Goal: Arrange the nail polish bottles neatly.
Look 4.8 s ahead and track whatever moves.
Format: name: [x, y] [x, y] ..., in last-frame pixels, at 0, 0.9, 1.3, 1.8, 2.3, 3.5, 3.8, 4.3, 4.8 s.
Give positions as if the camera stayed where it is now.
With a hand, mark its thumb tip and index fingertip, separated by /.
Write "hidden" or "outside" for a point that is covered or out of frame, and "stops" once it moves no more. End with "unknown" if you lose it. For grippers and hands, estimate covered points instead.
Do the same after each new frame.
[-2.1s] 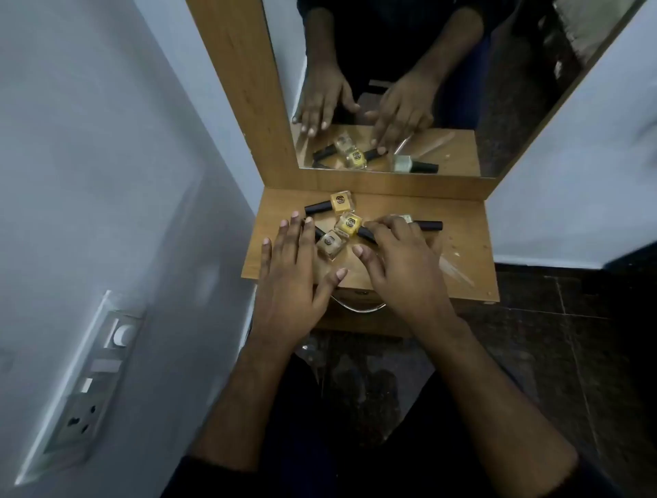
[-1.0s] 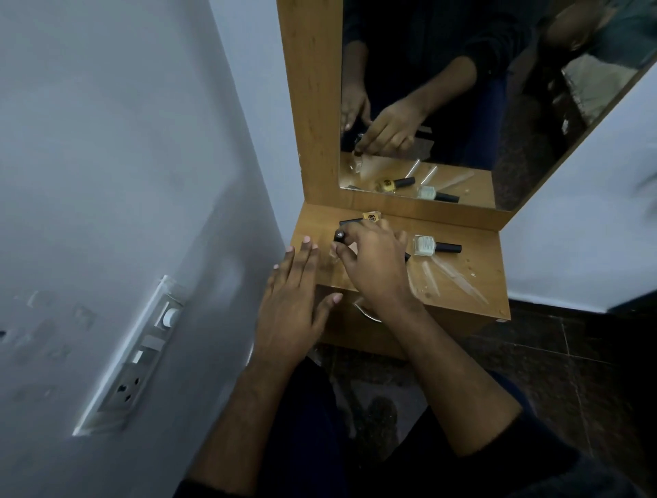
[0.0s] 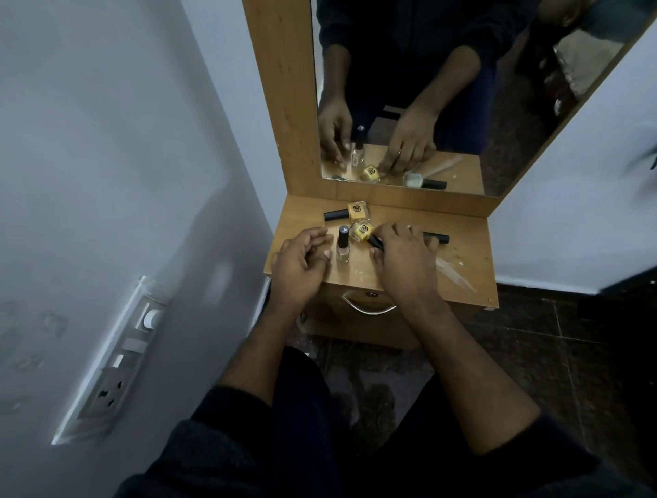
beige nail polish bottle: [343, 247] [335, 233] [335, 234] [340, 245] [340, 245] [340, 245] [340, 245] [340, 245] [343, 260]
peach nail polish bottle: [353, 212] [353, 212] [353, 212] [353, 212] [353, 212] [319, 202] [328, 217] [350, 254] [380, 243]
white nail polish bottle: [426, 237] [426, 237] [426, 237] [426, 237] [434, 230] hidden hidden [413, 221] [413, 221]
left hand: [327, 254]/[324, 231] [341, 242]/[331, 226] [342, 250]/[330, 225] [348, 265]/[327, 259] [363, 263]/[349, 260] [295, 205]/[296, 201] [297, 220]/[296, 212] [322, 253]/[323, 241] [375, 247]/[374, 222]
right hand: [374, 245]/[379, 228] [372, 223]/[365, 207] [371, 228]/[357, 200] [442, 235]/[437, 223] [445, 226]/[442, 219] [392, 210]/[386, 196] [364, 218]/[358, 202] [351, 267]/[346, 233] [380, 249]/[381, 237]

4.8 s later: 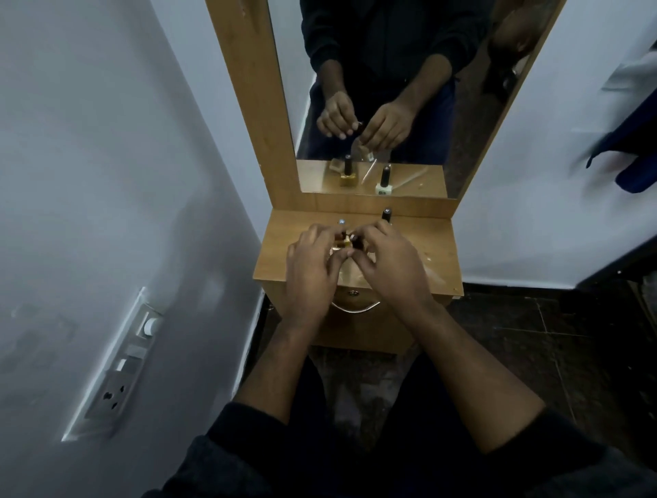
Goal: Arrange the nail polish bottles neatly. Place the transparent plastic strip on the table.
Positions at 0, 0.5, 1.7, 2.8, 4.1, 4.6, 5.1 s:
beige nail polish bottle: [323, 261] [327, 274] [313, 247] [321, 239] stops
peach nail polish bottle: [352, 242] [367, 231] [360, 237] stops
transparent plastic strip: [369, 270] [369, 270] [369, 270] [369, 270] [372, 264] [354, 290] [334, 294]
left hand: [347, 246]/[345, 225] [309, 282]/[329, 255] [313, 248]/[317, 240] [325, 273]/[316, 253] [344, 297]/[338, 273] [330, 298]/[338, 292] [332, 297]/[345, 295]
right hand: [353, 249]/[354, 238] [359, 229]/[364, 223] [373, 233]/[375, 224] [392, 273]/[391, 259] [374, 297]/[372, 272] [369, 292]/[368, 287] [338, 305]/[342, 298]

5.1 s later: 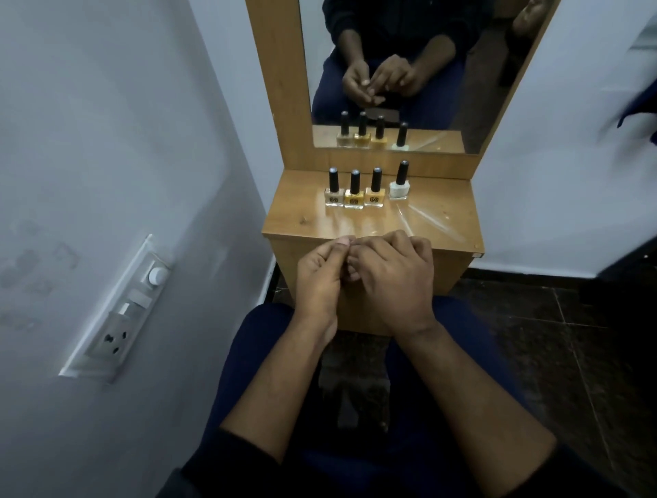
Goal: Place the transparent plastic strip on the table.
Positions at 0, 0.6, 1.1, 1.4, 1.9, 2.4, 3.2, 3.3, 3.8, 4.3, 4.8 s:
transparent plastic strip: [347, 242] [327, 237] [327, 226] [324, 220] [325, 221] [325, 225] stops
transparent plastic strip: [404, 221] [404, 221] [404, 221] [404, 221] [400, 233] [353, 227] stops
transparent plastic strip: [436, 222] [436, 222] [436, 222] [436, 222] [436, 222] [436, 222] [426, 212] [426, 215] [416, 222] [384, 227] [370, 244]
left hand: [345, 243]/[359, 243] [316, 234]/[332, 234] [330, 235]/[329, 222] [353, 241]/[352, 225] [361, 243]/[361, 231] [334, 239]/[325, 222] [345, 235]/[338, 218] [348, 236]/[341, 219] [349, 238]/[342, 221] [380, 244]/[378, 252] [366, 245]/[381, 253]
right hand: [352, 251]/[355, 245] [346, 239]/[340, 230] [370, 241]/[361, 216] [402, 248]/[407, 225] [411, 236]/[408, 229] [367, 244]/[365, 228] [427, 235]/[432, 223] [423, 242]/[428, 229] [424, 249]/[420, 235] [408, 243]/[404, 229] [383, 264]/[380, 249]

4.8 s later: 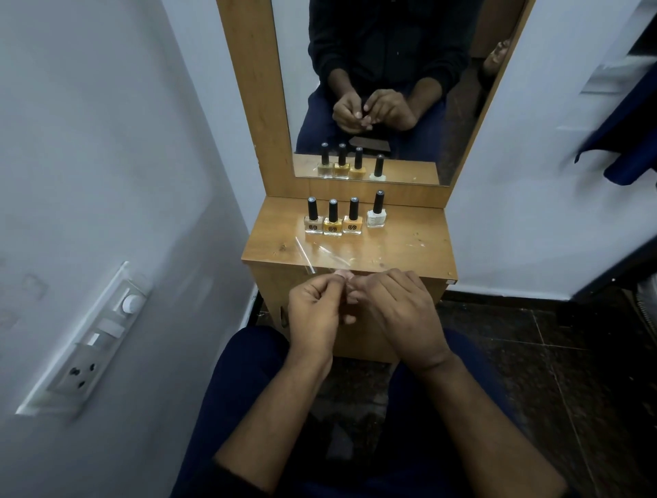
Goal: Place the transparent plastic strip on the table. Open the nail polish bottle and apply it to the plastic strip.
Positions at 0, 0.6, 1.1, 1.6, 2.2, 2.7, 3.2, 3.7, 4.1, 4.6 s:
beige nail polish bottle: [313, 220] [313, 220] [313, 220] [313, 220] [313, 220] [313, 220] [313, 220] [310, 220] [284, 234] [311, 309]
transparent plastic strip: [344, 273] hidden hidden [391, 247] stops
transparent plastic strip: [339, 270] [342, 263] [342, 264] [343, 265] [369, 255] [368, 253] hidden hidden hidden [369, 255]
left hand: [341, 274]/[356, 281] [347, 277]/[359, 286] [344, 278]/[356, 287] [342, 274]/[356, 289] [338, 268]/[358, 271] [316, 262]/[338, 262] [279, 253]/[278, 252] [261, 253]/[262, 251] [275, 254]/[256, 242] [335, 308]/[301, 258]
right hand: [358, 292]/[354, 277] [403, 253]/[398, 242] [374, 253]/[383, 233] [359, 295]/[348, 268] [380, 268]/[376, 255] [371, 276]/[377, 251] [326, 212]/[322, 196] [307, 209]/[303, 207] [288, 221]/[283, 212] [318, 297]/[319, 284]

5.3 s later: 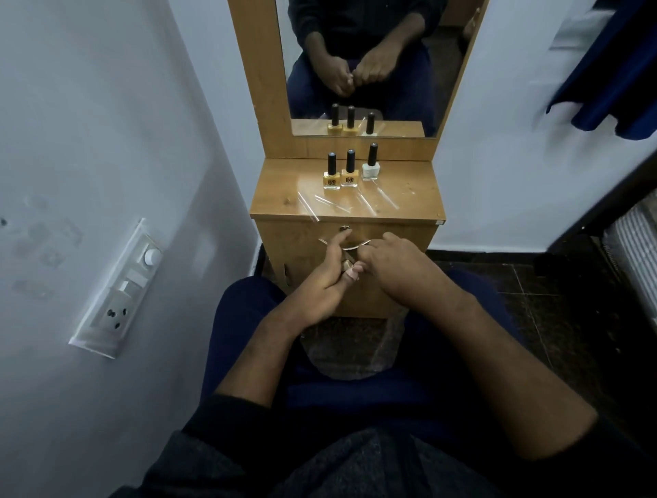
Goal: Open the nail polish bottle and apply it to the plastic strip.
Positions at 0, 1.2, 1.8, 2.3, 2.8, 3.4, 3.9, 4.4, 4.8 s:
beige nail polish bottle: [351, 268] [346, 251] [341, 250] [331, 264] [352, 257] [342, 268] [353, 256] [341, 271] [351, 260]
left hand: [357, 267]/[350, 228] [354, 253]/[351, 245] [342, 245]/[340, 253] [332, 245]/[344, 268] [357, 247]/[353, 259] [343, 245]/[352, 271] [354, 247]/[350, 251] [342, 245]/[350, 274] [354, 251]/[352, 260]
right hand: [358, 259]/[363, 264] [360, 261]/[360, 257] [356, 250]/[355, 257] [362, 259]/[354, 258] [371, 246]/[361, 272] [363, 267]/[357, 259] [366, 236]/[361, 266] [362, 272]/[359, 266] [372, 237]/[366, 270]

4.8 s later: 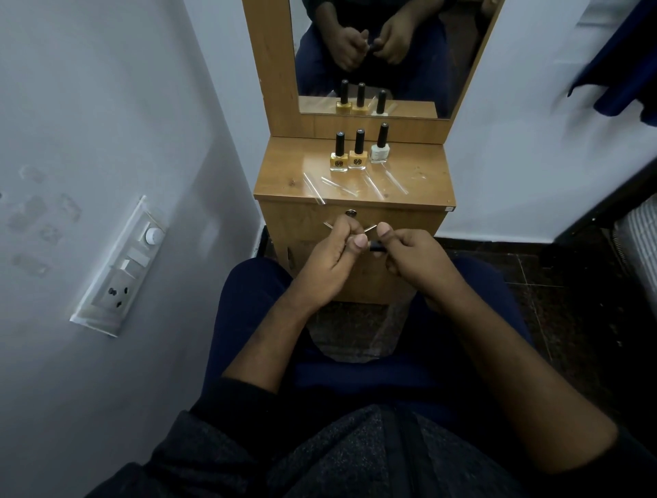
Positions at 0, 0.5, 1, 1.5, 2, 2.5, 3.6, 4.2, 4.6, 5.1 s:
beige nail polish bottle: [358, 245] [351, 252] [357, 250] [353, 246] [357, 249] [358, 250] [359, 263] [360, 261] [360, 258] [352, 250]
left hand: [361, 236]/[359, 246] [350, 225]/[361, 245] [355, 225]/[355, 244] [348, 222]/[350, 245] [354, 223]/[355, 243] [355, 227]/[351, 247] [360, 244]/[357, 262] [359, 239]/[360, 259] [358, 235]/[363, 256] [349, 226]/[357, 247]
right hand: [381, 222]/[373, 255] [370, 252]/[361, 242] [375, 232]/[379, 251] [372, 246]/[373, 236] [377, 233]/[375, 241] [375, 247]/[374, 238] [376, 261]/[374, 256] [375, 254]/[375, 258] [375, 258]/[375, 250] [384, 248]/[384, 238]

